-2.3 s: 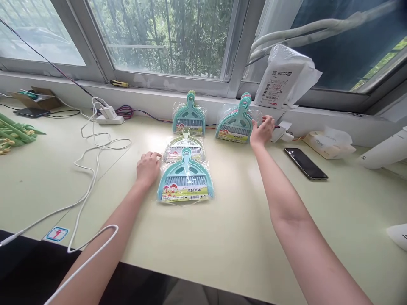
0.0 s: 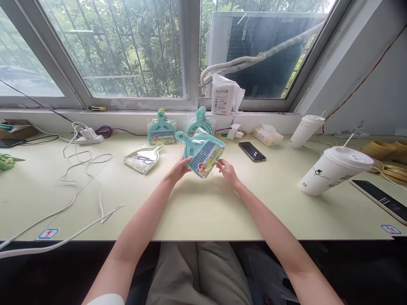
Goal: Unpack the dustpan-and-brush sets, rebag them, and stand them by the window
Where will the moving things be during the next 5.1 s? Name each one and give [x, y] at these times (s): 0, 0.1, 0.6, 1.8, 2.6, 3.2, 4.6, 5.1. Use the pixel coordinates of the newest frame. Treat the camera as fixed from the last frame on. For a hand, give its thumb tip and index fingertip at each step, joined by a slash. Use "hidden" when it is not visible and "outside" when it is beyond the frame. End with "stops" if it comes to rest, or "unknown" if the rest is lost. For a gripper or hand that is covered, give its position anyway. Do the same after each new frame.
teal dustpan: [203, 153] [208, 156] [208, 156] [206, 169] [215, 179] [208, 169] [203, 174] [202, 169]
teal brush: [202, 152] [207, 155] [208, 155] [205, 169] [212, 178] [210, 169] [237, 175] [238, 174]
clear plastic bag: [203, 153] [208, 155] [208, 156] [163, 151] stops
colorful paper label: [210, 162] [215, 165] [215, 166] [277, 166] [280, 176] stops
left hand: [192, 158]/[195, 153] [195, 160]/[199, 155] [190, 153]/[198, 156] [197, 159]/[198, 160] [205, 165]/[209, 164] [207, 167]/[205, 156] [180, 156]/[179, 158] [188, 166]/[185, 174]
right hand: [214, 162]/[213, 165] [216, 162]/[217, 160] [217, 163]/[219, 161] [281, 161]/[260, 161] [218, 160]/[215, 165] [209, 161]/[211, 159] [237, 162]/[241, 164] [234, 164]/[237, 165]

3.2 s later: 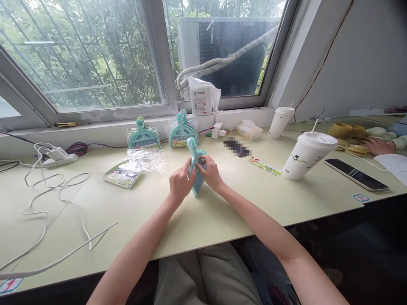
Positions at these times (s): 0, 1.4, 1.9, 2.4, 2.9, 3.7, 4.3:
teal dustpan: [196, 171] [192, 177] [191, 172] [214, 176] [216, 174] [210, 176] [186, 165]
teal brush: [198, 171] [226, 172] [227, 171] [214, 174] [215, 173] [211, 176] [186, 165]
left hand: [194, 169]/[191, 158] [165, 163]/[166, 165] [176, 172]/[174, 180] [187, 173]/[191, 163] [192, 176]/[200, 174] [189, 165]/[190, 158] [180, 166]/[179, 164]
right hand: [196, 163]/[197, 161] [224, 160]/[229, 161] [222, 162]/[225, 162] [207, 173]/[208, 172] [206, 173]/[206, 173] [203, 168]/[205, 166] [252, 164]/[255, 162]

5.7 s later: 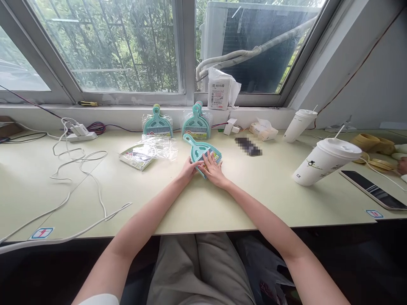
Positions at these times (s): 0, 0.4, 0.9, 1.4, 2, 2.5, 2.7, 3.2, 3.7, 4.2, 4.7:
teal dustpan: [204, 155] [203, 155] [211, 156] [205, 160] [210, 152] [205, 149] [209, 149] [211, 145] [208, 144] [201, 150] [203, 151]
teal brush: [204, 154] [202, 153] [209, 154] [203, 159] [208, 150] [203, 146] [207, 146] [209, 143] [207, 142] [201, 148] [203, 148]
clear plastic bag: [160, 147] [160, 147] [158, 147] [170, 142] [193, 138] [198, 136] [204, 138] [209, 143] [208, 144] [201, 151] [203, 151]
colorful paper label: [212, 158] [209, 160] [216, 158] [211, 162] [215, 156] [209, 156] [213, 154] [214, 153] [213, 151] [203, 156] [207, 157]
left hand: [204, 162]/[201, 155] [203, 163]/[200, 154] [174, 156]/[175, 150] [175, 158]/[181, 148] [193, 157]/[199, 147] [195, 150]/[197, 147] [201, 151]/[205, 149] [206, 154]/[207, 149] [204, 156]/[203, 155] [193, 157]/[193, 155] [198, 159]/[198, 157]
right hand: [199, 165]/[202, 153] [214, 156]/[219, 150] [216, 159]/[219, 158] [213, 162]/[213, 160] [215, 158]/[216, 156] [212, 157]/[212, 155] [214, 155]/[214, 154] [216, 154]/[216, 151] [216, 151]/[213, 152] [221, 157]/[217, 153] [220, 155]/[219, 152]

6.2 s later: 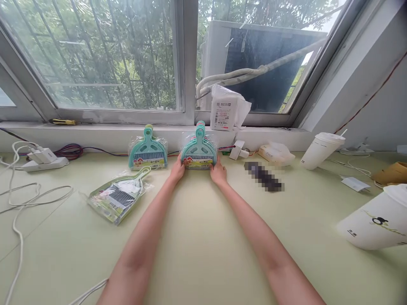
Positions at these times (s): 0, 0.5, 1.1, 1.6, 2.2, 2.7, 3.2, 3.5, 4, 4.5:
teal dustpan: [199, 152] [202, 151] [203, 153] [208, 167] stops
teal brush: [199, 150] [201, 149] [202, 151] [206, 161] stops
clear plastic bag: [199, 152] [202, 151] [203, 153] [208, 167] stops
colorful paper label: [198, 162] [200, 161] [201, 165] [205, 177] stops
light green dustpan: [117, 197] [117, 197] [117, 197] [115, 199] [204, 220] [205, 204] [206, 198] [214, 203] [219, 206] [216, 202]
green brush with gray bristles: [119, 195] [119, 195] [119, 195] [118, 197] [204, 216] [204, 200] [204, 195] [211, 201] [216, 203] [214, 199]
clear plastic bag: [117, 197] [117, 197] [117, 197] [116, 199] [204, 221] [205, 204] [206, 198] [212, 201] [214, 203] [210, 197]
colorful paper label: [109, 205] [109, 205] [109, 205] [104, 209] [209, 246] [214, 232] [223, 232] [234, 232] [248, 248] [255, 266]
left hand: [187, 160]/[183, 152] [187, 159]/[184, 150] [185, 161]/[177, 151] [149, 202]/[145, 186] [201, 204]/[197, 188] [188, 201]/[189, 194] [187, 201]/[191, 191] [184, 193]/[189, 197] [193, 210]/[191, 209] [170, 192]/[173, 193]
right hand: [211, 164]/[217, 155] [213, 163]/[217, 158] [212, 164]/[226, 157] [205, 200]/[211, 181] [222, 210]/[222, 189] [208, 220]/[206, 220] [220, 206]/[220, 205] [224, 203]/[227, 196] [230, 203]/[231, 195] [228, 201]/[230, 195]

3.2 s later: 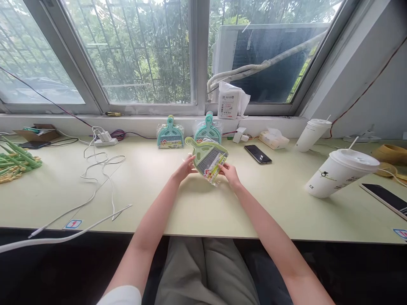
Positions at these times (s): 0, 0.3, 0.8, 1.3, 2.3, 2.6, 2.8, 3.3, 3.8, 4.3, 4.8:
light green dustpan: [209, 159] [214, 164] [217, 164] [215, 161] [218, 164] [207, 163] [211, 167] [217, 178] [191, 167] stops
green brush with gray bristles: [208, 158] [213, 163] [216, 163] [214, 160] [218, 163] [207, 163] [210, 167] [213, 177] [237, 169] [236, 174] [233, 175]
clear plastic bag: [209, 159] [213, 162] [214, 161] [210, 155] [149, 162] stops
colorful paper label: [215, 167] [221, 168] [224, 168] [222, 164] [229, 166] [238, 160] [301, 177] stops
left hand: [197, 157]/[200, 155] [195, 156]/[198, 161] [200, 163]/[200, 166] [187, 156]/[188, 158] [206, 160]/[213, 161] [200, 162]/[200, 157] [203, 162]/[204, 158] [210, 161]/[216, 163] [182, 159]/[183, 158] [168, 155]/[172, 154] [179, 161]/[177, 161]
right hand: [218, 164]/[218, 165] [220, 163]/[223, 161] [223, 162]/[226, 159] [222, 159]/[225, 158] [226, 165]/[225, 163] [242, 157]/[235, 160] [271, 157]/[258, 156] [216, 165]/[217, 168] [240, 158]/[238, 159] [247, 159]/[246, 158] [231, 168]/[233, 168]

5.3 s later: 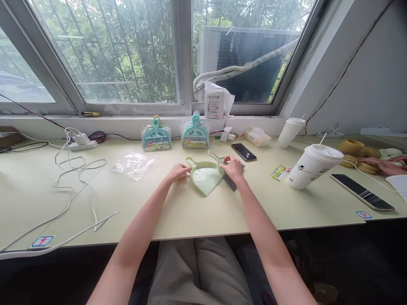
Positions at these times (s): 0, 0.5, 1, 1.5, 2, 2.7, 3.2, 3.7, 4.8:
light green dustpan: [205, 177] [224, 181] [213, 178] [214, 176] [214, 177] [209, 171] [188, 159] stops
green brush with gray bristles: [228, 172] [226, 177] [214, 177] [215, 174] [215, 176] [209, 171] [188, 159] stops
colorful paper label: [280, 172] [280, 172] [280, 172] [280, 172] [280, 172] [280, 172] [278, 167] [268, 168] [211, 173]
left hand: [191, 169]/[190, 175] [199, 176]/[201, 161] [194, 172]/[203, 168] [197, 173]/[200, 174] [195, 174]/[202, 174] [204, 167]/[198, 161] [182, 159]/[179, 158] stops
right hand: [223, 165]/[224, 161] [221, 169]/[222, 164] [205, 173]/[204, 170] [205, 172]/[205, 171] [206, 173]/[206, 171] [219, 157]/[220, 159] [259, 168]/[261, 166] [263, 169]/[259, 165] [213, 177]/[209, 173]

